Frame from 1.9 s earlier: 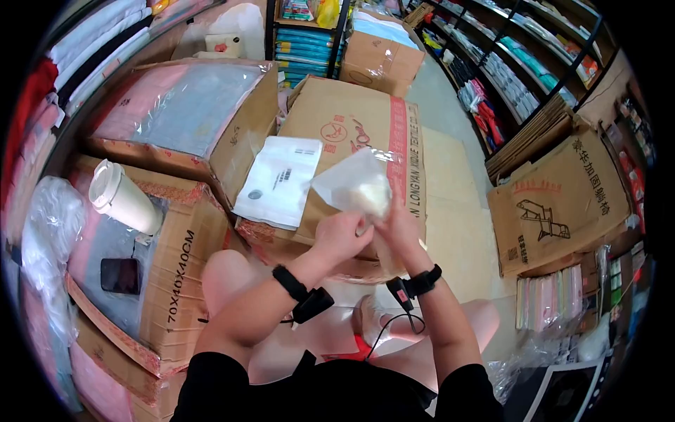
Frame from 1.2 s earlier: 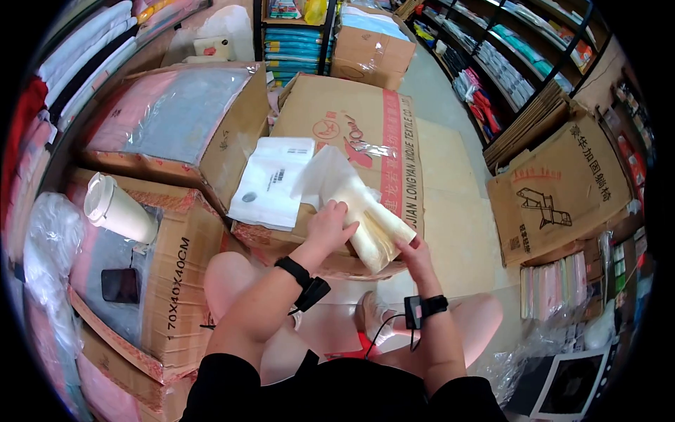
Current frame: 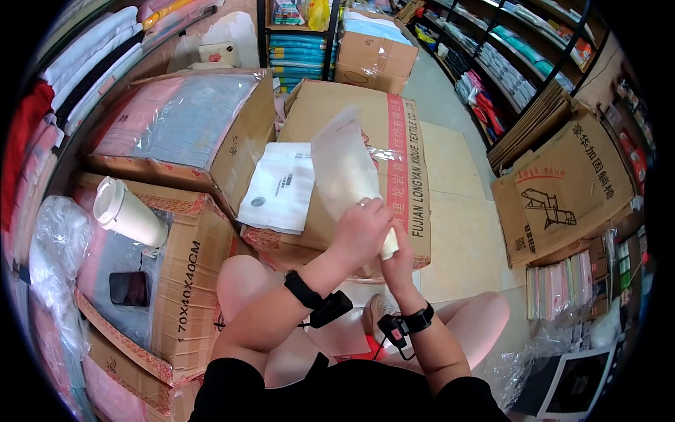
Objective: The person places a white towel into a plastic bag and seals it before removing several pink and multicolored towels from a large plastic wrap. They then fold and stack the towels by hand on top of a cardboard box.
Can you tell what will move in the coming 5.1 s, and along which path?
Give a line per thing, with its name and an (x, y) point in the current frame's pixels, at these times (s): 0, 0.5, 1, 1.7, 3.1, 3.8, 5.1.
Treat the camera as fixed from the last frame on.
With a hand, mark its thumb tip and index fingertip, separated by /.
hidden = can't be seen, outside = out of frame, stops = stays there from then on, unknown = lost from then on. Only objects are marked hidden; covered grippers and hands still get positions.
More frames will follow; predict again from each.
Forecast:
folded cream-white towel: (364, 203) (395, 201) (401, 201) (359, 199) (401, 202) (349, 218) (376, 229)
frosted zip plastic bag with red label: (346, 169) (389, 178) (384, 183) (349, 184) (397, 196) (351, 216) (380, 228)
left hand: (391, 221)/(386, 218) (368, 215)/(358, 207) (386, 243)/(382, 241) (375, 221)/(375, 215) (388, 260)/(382, 260) (398, 240)/(398, 238) (350, 199)/(349, 196)
right hand: (375, 240)/(387, 218) (410, 222)/(413, 208) (415, 218)/(418, 208) (369, 243)/(380, 219) (422, 219)/(425, 208) (373, 240)/(377, 229) (420, 223)/(416, 219)

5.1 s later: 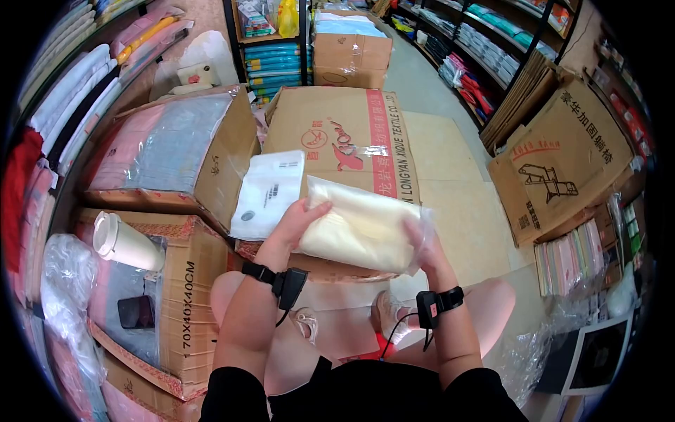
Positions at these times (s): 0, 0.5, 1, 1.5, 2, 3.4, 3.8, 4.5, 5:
folded cream-white towel: (361, 229) (367, 218) (361, 220) (353, 229) (358, 221) (369, 215) (366, 218) (361, 215) (358, 214)
frosted zip plastic bag with red label: (365, 228) (370, 217) (363, 219) (357, 225) (358, 219) (369, 211) (366, 213) (362, 210) (358, 209)
left hand: (330, 202)/(331, 200) (334, 218)/(334, 199) (329, 210)/(327, 194) (365, 232)/(363, 199) (354, 214)/(355, 197) (352, 188)/(356, 185) (344, 182)/(348, 181) (336, 174)/(343, 174) (332, 176)/(335, 174)
right hand: (406, 217)/(402, 214) (405, 219)/(406, 212) (419, 203)/(414, 203) (361, 221)/(364, 217) (398, 211)/(405, 203) (389, 189)/(386, 185) (396, 183)/(392, 182) stops

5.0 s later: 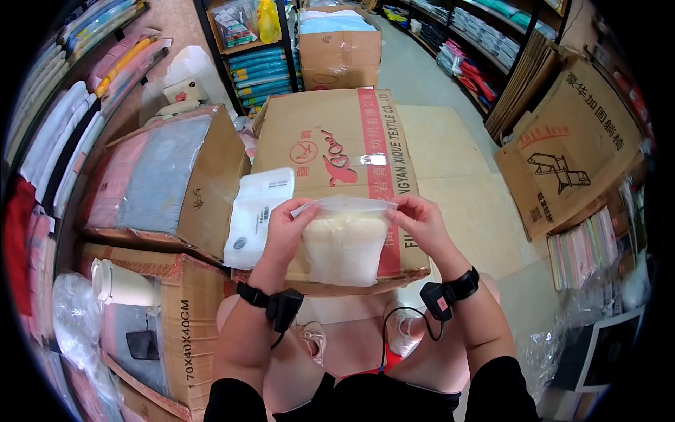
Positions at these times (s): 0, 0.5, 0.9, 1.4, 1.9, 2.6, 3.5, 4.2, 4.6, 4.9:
folded cream-white towel: (346, 246) (364, 253) (369, 258) (370, 261) (373, 262) (374, 261) (378, 261) (378, 263) (373, 267) (361, 266)
frosted zip plastic bag with red label: (346, 241) (365, 247) (370, 253) (371, 258) (373, 259) (375, 258) (378, 257) (379, 259) (373, 265) (361, 262)
left hand: (314, 205)/(319, 202) (356, 212)/(349, 192) (372, 228)/(366, 218) (375, 225)/(367, 218) (382, 226)/(376, 218) (380, 225)/(375, 219) (371, 223)/(367, 220) (377, 228)/(371, 224) (370, 230)/(366, 228) (342, 228)/(335, 224)
right hand: (391, 208)/(389, 207) (396, 220)/(397, 217) (401, 223)/(402, 218) (402, 223)/(401, 220) (403, 222)/(405, 217) (400, 223)/(403, 218) (402, 223)/(403, 220) (399, 230)/(403, 224) stops

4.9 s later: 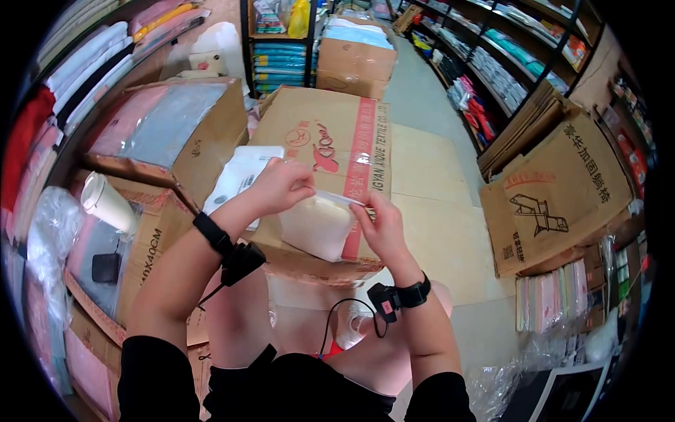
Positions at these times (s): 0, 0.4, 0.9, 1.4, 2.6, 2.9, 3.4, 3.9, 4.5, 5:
folded cream-white towel: (317, 226) (314, 221) (316, 225) (324, 225) (344, 237) (330, 222) (330, 226) (324, 217) (328, 224) (319, 178)
frosted zip plastic bag with red label: (319, 223) (315, 217) (318, 221) (324, 222) (345, 233) (331, 219) (331, 224) (324, 214) (329, 222) (317, 175)
left hand: (309, 190)/(304, 186) (284, 179)/(279, 177) (323, 187)/(322, 175) (312, 196)/(308, 190) (328, 197)/(333, 194) (296, 184)/(297, 181) (338, 199)/(337, 190) (275, 184)/(272, 180) (330, 194)/(325, 190) (275, 137)/(278, 146)
right hand: (354, 203)/(361, 202) (358, 203)/(364, 202) (354, 200)/(358, 198) (361, 201)/(368, 202) (363, 204)/(366, 202) (380, 201)/(386, 202) (354, 204)/(358, 200) (369, 200)/(373, 199) (344, 198)/(345, 194) (361, 194)/(373, 178)

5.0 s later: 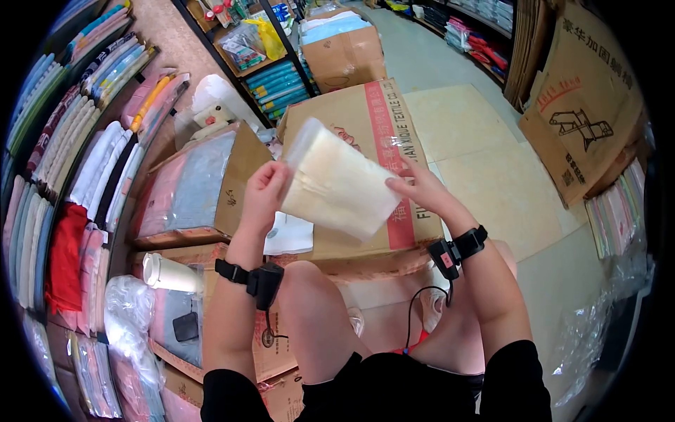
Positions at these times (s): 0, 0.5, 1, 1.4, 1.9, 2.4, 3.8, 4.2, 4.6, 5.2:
folded cream-white towel: (342, 184) (364, 197) (365, 185) (346, 189) (364, 183) (365, 198) hidden hidden hidden hidden
frosted zip plastic bag with red label: (339, 181) (361, 197) (363, 185) (346, 189) (365, 186) (365, 201) hidden hidden hidden hidden
left hand: (283, 166)/(290, 171) (314, 191)/(323, 187) (346, 215)/(332, 168) (328, 176)/(333, 165) (353, 203)/(357, 190) (334, 183)/(350, 184) (335, 214)/(349, 213) (384, 225)/(392, 226) (377, 212)/(385, 210) (370, 221)/(378, 224)
right hand: (390, 182)/(398, 161) (408, 148)/(402, 148) (393, 165)/(388, 161) (395, 158)/(390, 153) (392, 163)/(384, 161) (396, 166)/(383, 172) (395, 181)/(390, 178) (409, 202)/(405, 190) (386, 223)/(382, 217) (385, 216)/(385, 216)

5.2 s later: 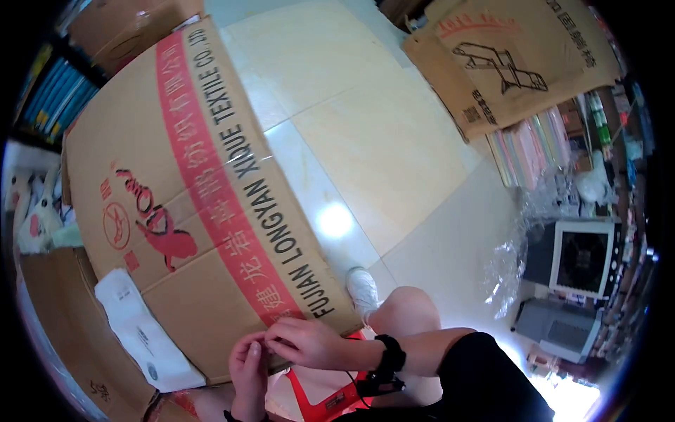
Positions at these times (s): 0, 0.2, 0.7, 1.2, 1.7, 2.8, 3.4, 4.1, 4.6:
large clear plastic wrap: (548, 196) (548, 196) (548, 196) (548, 196) (548, 196) (568, 176) (544, 202) (570, 180) (570, 180)

